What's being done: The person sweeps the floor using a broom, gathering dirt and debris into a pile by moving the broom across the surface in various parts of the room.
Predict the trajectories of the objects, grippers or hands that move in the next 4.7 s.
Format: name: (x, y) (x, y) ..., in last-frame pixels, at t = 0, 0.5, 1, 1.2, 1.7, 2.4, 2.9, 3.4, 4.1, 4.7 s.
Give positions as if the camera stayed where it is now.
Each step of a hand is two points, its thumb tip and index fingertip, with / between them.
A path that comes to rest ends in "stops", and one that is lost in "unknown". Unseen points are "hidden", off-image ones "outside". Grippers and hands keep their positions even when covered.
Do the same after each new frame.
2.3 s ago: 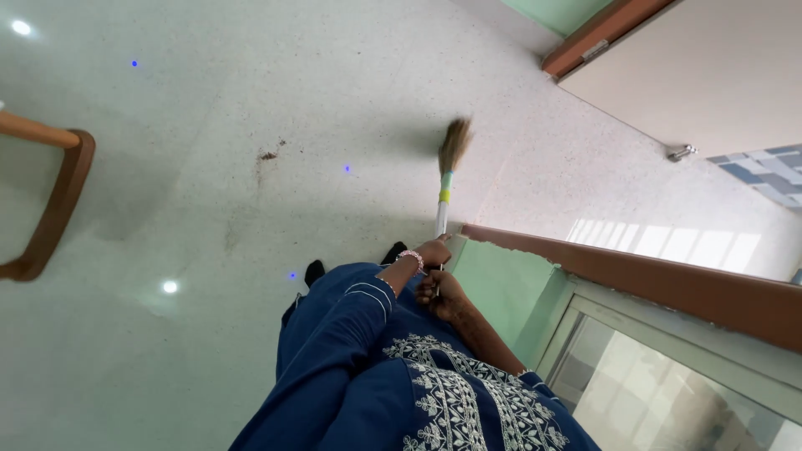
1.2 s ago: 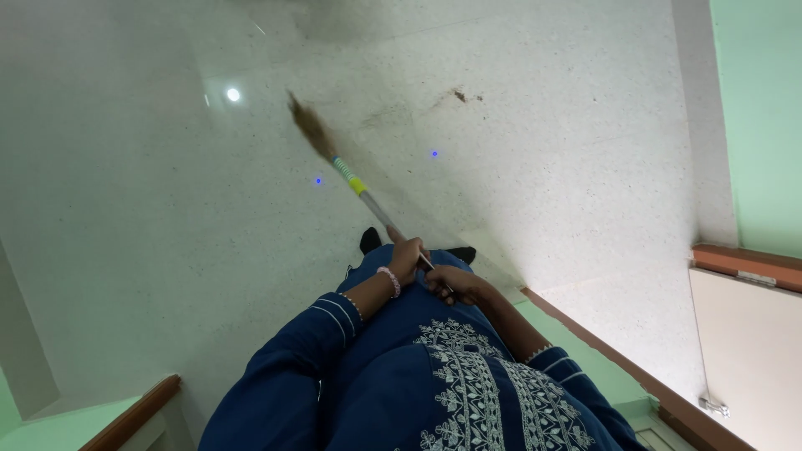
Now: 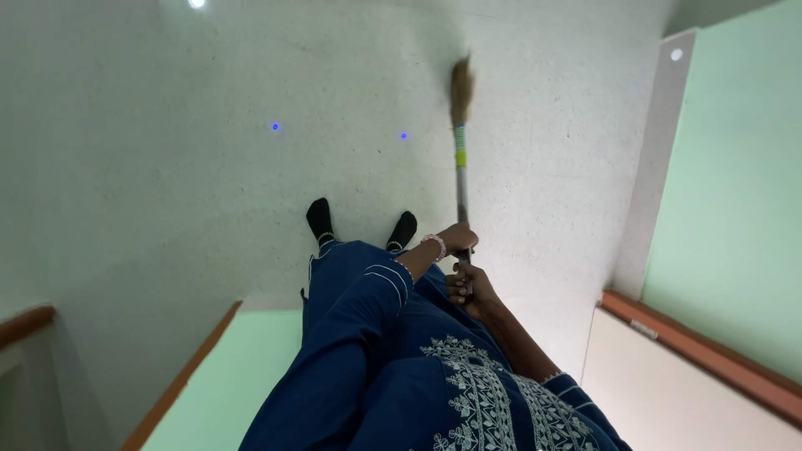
grass broom with silver handle: (461, 159) (326, 240) (353, 265) (406, 224) (395, 183) (182, 267) (272, 108) (347, 42) (39, 50) outside
left hand: (474, 240)/(459, 222) (434, 251)/(424, 250) (441, 262)/(415, 265) (497, 251)/(497, 252) (481, 257)/(480, 258) (267, 261)/(265, 262) (337, 191)/(316, 172) (366, 154)/(352, 138) (162, 109)/(137, 106) (222, 2)/outside
right hand: (457, 274)/(458, 270) (453, 291)/(456, 286) (462, 290)/(462, 293) (513, 290)/(507, 290) (487, 314)/(483, 302) (262, 288)/(269, 293) (321, 218)/(318, 214) (317, 181)/(324, 174) (108, 104)/(112, 115) outside

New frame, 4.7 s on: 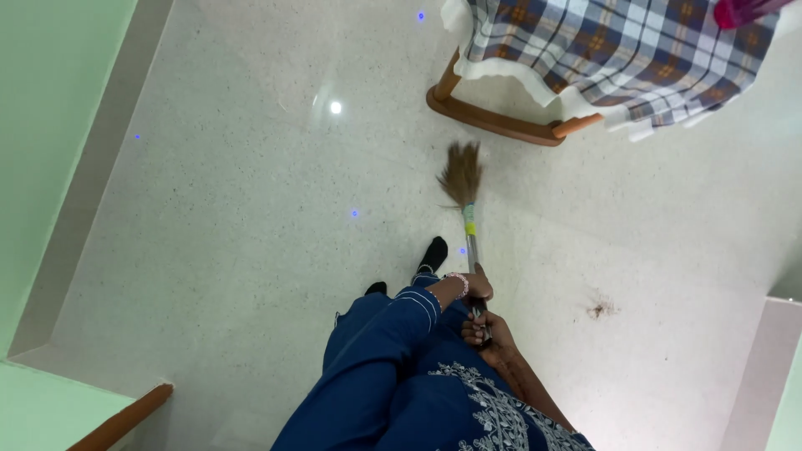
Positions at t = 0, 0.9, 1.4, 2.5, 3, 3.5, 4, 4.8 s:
grass broom with silver handle: (471, 229) (418, 148) (353, 115) (330, 24) (255, 17) (279, 47) (375, 93) (494, 228)
left hand: (484, 296)/(474, 270) (464, 207)/(431, 192) (403, 181)/(373, 167) (371, 68)/(370, 75) (337, 49)/(308, 65) (341, 104)/(313, 100) (391, 169)/(377, 146) (453, 297)/(453, 258)
right hand: (473, 318)/(473, 316) (464, 234)/(463, 228) (390, 191)/(389, 189) (338, 56)/(344, 55) (334, 35)/(338, 35) (331, 101)/(331, 102) (378, 172)/(377, 171) (437, 309)/(431, 310)

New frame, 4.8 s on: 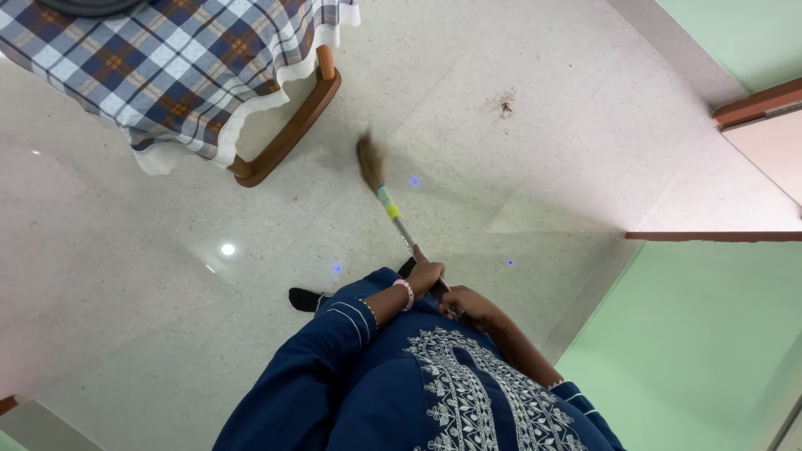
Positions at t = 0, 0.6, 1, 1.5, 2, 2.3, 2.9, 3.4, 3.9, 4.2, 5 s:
grass broom with silver handle: (392, 210) (403, 235) (462, 179) (367, 156) (401, 121) (460, 110) (512, 106) (513, 151) (569, 122) (474, 126) (450, 56)
left hand: (440, 271)/(406, 251) (462, 277)/(429, 259) (480, 256)/(451, 225) (430, 215)/(425, 205) (443, 191)/(422, 178) (469, 190)/(449, 164) (541, 201)/(530, 203) (550, 219)/(539, 223) (578, 209)/(572, 217) (525, 186)/(524, 191) (476, 120)/(453, 106)
right hand: (443, 303)/(441, 308) (474, 291)/(470, 297) (479, 281)/(478, 284) (425, 207)/(428, 210) (443, 180)/(448, 181) (469, 181)/(470, 183) (552, 201)/(550, 203) (566, 211)/(569, 213) (583, 213)/(575, 213) (530, 197)/(533, 200) (471, 121)/(474, 124)

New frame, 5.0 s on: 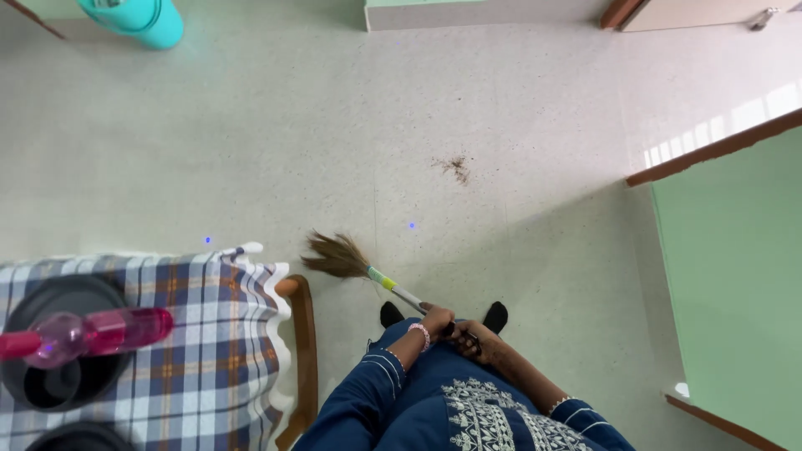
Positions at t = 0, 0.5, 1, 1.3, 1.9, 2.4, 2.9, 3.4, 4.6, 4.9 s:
grass broom with silver handle: (388, 283) (423, 220) (376, 280) (372, 247) (450, 213) (416, 221) (410, 210) (461, 191) (463, 189) (438, 208)
left hand: (454, 314)/(423, 303) (465, 292)/(432, 267) (441, 304)/(420, 303) (433, 290)/(425, 292) (475, 289)/(449, 263) (461, 291)/(432, 273) (449, 273)/(422, 257) (478, 261)/(456, 241) (481, 254)/(456, 233) (480, 284)/(451, 261)
right hand: (455, 332)/(460, 334) (461, 320)/(459, 321) (445, 323)/(451, 324) (435, 312)/(437, 312) (468, 306)/(467, 306) (460, 315)/(461, 318) (451, 295)/(450, 295) (469, 282)/(466, 281) (474, 277)/(473, 273) (482, 313)/(483, 312)

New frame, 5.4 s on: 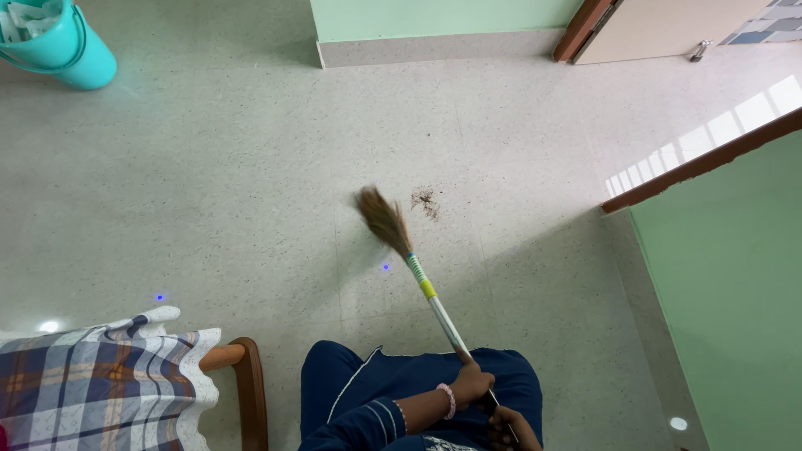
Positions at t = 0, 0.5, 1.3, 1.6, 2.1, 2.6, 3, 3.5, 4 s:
grass broom with silver handle: (427, 289) (431, 256) (443, 260) (431, 345) (480, 272) (408, 297) (454, 265) (369, 282) (361, 288)
small pile of brown dirt and debris: (426, 202) (426, 202) (426, 202) (426, 202) (436, 191) (441, 189) (476, 183) (462, 186) (462, 186)
left hand: (491, 380)/(448, 351) (478, 356)/(438, 322) (497, 368)/(460, 338) (538, 429)/(534, 439) (527, 375)/(509, 372) (477, 386)/(469, 392) (491, 356)/(473, 352) (446, 376)/(405, 347) (439, 351)/(430, 351)
right hand: (493, 414)/(489, 413) (477, 397)/(480, 400) (498, 407)/(497, 410) (538, 449)/outside (516, 415)/(510, 407) (478, 427)/(466, 418) (478, 389)/(476, 382) (456, 427)/(442, 410) (447, 390)/(434, 386)

